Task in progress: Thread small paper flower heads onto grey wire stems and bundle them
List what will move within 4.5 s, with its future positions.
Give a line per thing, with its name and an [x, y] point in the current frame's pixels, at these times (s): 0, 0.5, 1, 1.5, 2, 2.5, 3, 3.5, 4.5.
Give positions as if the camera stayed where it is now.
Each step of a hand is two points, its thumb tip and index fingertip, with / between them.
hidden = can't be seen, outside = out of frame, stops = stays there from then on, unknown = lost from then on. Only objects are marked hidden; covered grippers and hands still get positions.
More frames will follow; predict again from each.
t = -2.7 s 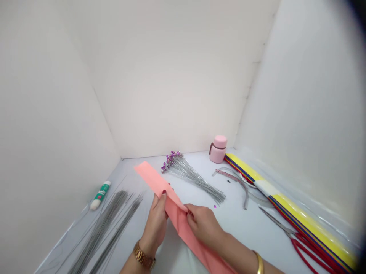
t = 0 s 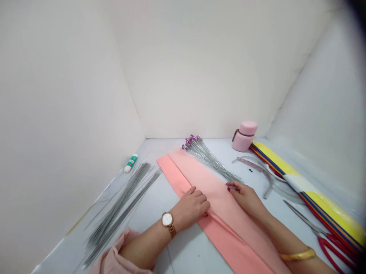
salmon pink paper sheet: [217, 212] [218, 202] [214, 207] [223, 198] [221, 191] [200, 194] [196, 202] [232, 196] [245, 184]
left hand: [209, 213]/[206, 212] [193, 228]/[189, 234] unknown
right hand: [230, 189]/[227, 188] [235, 185]/[229, 182] [233, 187]/[231, 183] [232, 188]/[230, 191] [230, 189]/[228, 195] [223, 204]/[219, 207] [209, 213]/[211, 215] [208, 190]/[201, 195] [240, 232]/[229, 224]

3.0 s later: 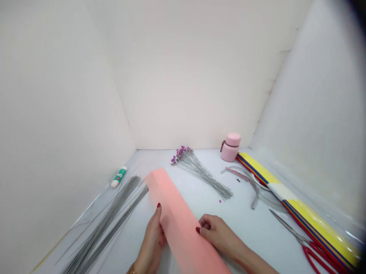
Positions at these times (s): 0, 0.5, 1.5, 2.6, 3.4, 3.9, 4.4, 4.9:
salmon pink paper sheet: [180, 222] [212, 214] [225, 201] [349, 224] [296, 187] stops
pink patterned paper strip: [253, 183] [253, 183] [253, 183] [253, 183] [250, 182] [208, 224] [205, 205] [223, 194]
pink patterned paper strip: [239, 174] [239, 174] [239, 174] [239, 174] [247, 186] [201, 235] [180, 202] [162, 197]
left hand: [167, 207]/[171, 207] [188, 197]/[186, 193] [170, 180]/[169, 175] [201, 216]/[198, 207] [204, 217]/[203, 211] [197, 212]/[197, 221] [185, 200]/[189, 207] [164, 189]/[167, 191]
right hand: [200, 229]/[202, 232] [197, 204]/[191, 210] [229, 249]/[219, 241] [360, 222]/[350, 218] [243, 191]/[241, 195] [199, 218]/[204, 231] [205, 206]/[207, 215] [233, 194]/[232, 196]

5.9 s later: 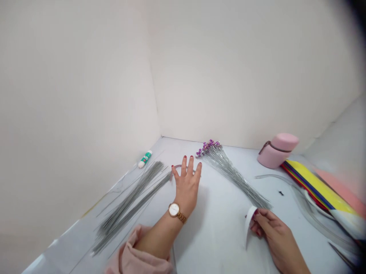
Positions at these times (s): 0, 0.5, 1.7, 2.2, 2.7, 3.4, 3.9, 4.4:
pink patterned paper strip: [250, 217] [250, 210] [230, 215] [231, 215] [230, 218] [227, 220] [230, 216] [223, 224]
left hand: [188, 180]/[202, 164] [206, 188]/[218, 178] [222, 217]/[225, 217] [221, 217]/[228, 216] [228, 218]/[234, 222] [223, 207]/[224, 212] [218, 205]/[217, 212] [224, 209]/[221, 217]
right hand: [253, 212]/[251, 216] [254, 211]/[256, 213] [247, 215]/[241, 214] [244, 218]/[240, 219] [240, 213]/[239, 218] [235, 220]/[232, 216] [251, 222]/[248, 222] [225, 223]/[224, 235]

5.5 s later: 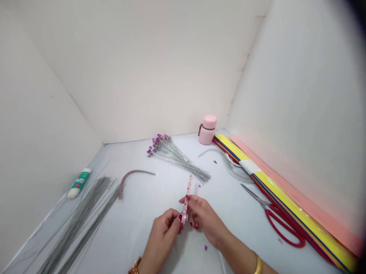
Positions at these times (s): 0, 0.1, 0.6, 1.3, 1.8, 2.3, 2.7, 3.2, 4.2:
pink patterned paper strip: [185, 208] [185, 209] [184, 206] [182, 202] [181, 206] [182, 202] [184, 199] [182, 202] [183, 202]
left hand: [181, 216]/[184, 227] [181, 216]/[184, 227] [181, 217]/[184, 229] [174, 218]/[177, 225] [176, 217]/[181, 220] [180, 216]/[186, 216] [181, 217]/[186, 218] [179, 214]/[183, 215] [181, 218]/[183, 218]
right hand: [190, 194]/[187, 204] [183, 200]/[183, 211] [185, 197]/[183, 208] [177, 208]/[183, 217] [181, 201]/[182, 210] [180, 204]/[184, 214] stops

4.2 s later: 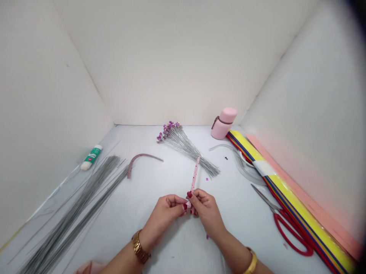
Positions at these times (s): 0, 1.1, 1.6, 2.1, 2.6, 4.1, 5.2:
pink patterned paper strip: [192, 192] [186, 194] [185, 195] [186, 191] [188, 192] [185, 194] [185, 200]
left hand: [189, 207]/[190, 207] [186, 205]/[187, 202] [184, 202]/[186, 201] [184, 202]/[187, 202] [183, 203]/[188, 205] [187, 201]/[187, 204] [184, 199]/[189, 196]
right hand: [189, 194]/[191, 204] [194, 194]/[189, 187] [192, 196]/[186, 192] [188, 195]/[188, 200] [188, 196]/[189, 201] [188, 198]/[185, 198] [186, 202]/[183, 205]

